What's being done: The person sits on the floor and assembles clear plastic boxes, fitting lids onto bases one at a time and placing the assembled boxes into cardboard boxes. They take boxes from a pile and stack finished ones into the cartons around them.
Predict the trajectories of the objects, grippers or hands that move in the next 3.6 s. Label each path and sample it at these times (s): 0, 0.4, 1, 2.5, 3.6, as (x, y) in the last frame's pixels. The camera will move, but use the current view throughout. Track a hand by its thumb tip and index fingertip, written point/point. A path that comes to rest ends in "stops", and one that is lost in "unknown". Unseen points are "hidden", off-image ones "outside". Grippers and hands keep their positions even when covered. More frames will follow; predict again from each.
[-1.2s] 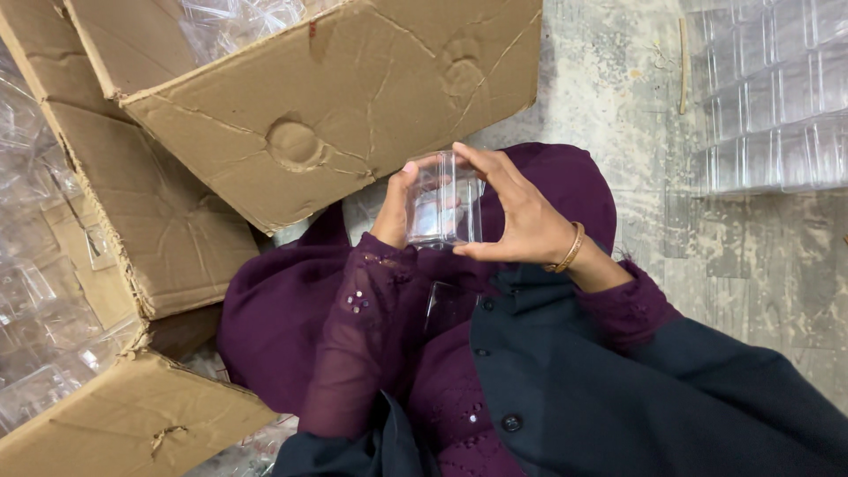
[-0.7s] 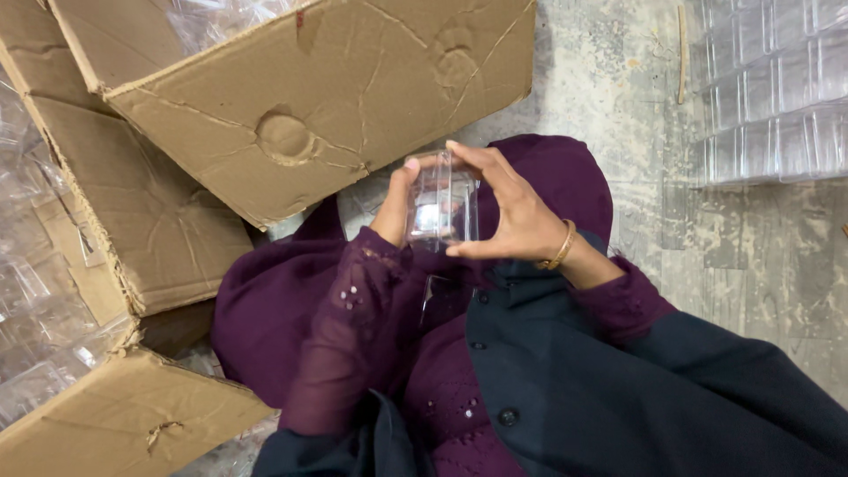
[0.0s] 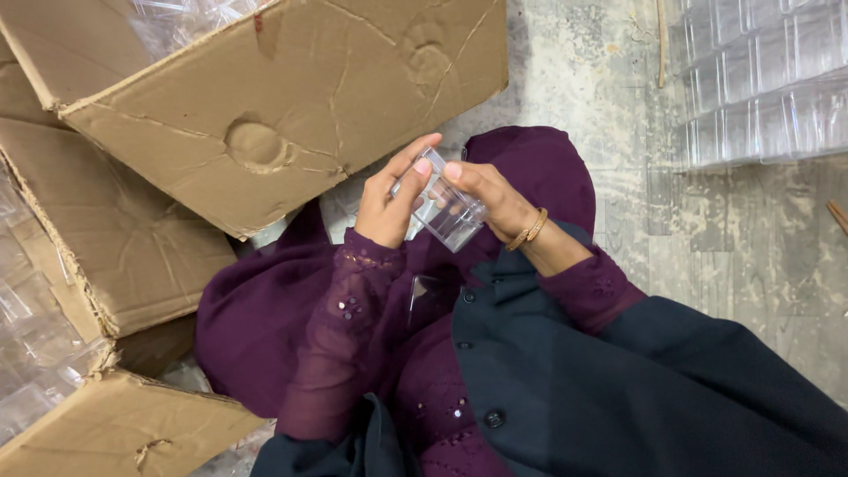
clear plastic box with lid: (443, 201) (450, 201) (469, 206) hidden hidden
clear plastic lid: hidden hidden hidden (698, 92) (334, 206)
left hand: (423, 165)/(433, 141) (426, 164)/(436, 129) (453, 162)/(473, 150) outside (319, 251)/(302, 227)
right hand: (454, 168)/(431, 191) (461, 167)/(432, 175) (484, 183)/(452, 174) (734, 182)/(760, 164) (406, 217)/(398, 186)

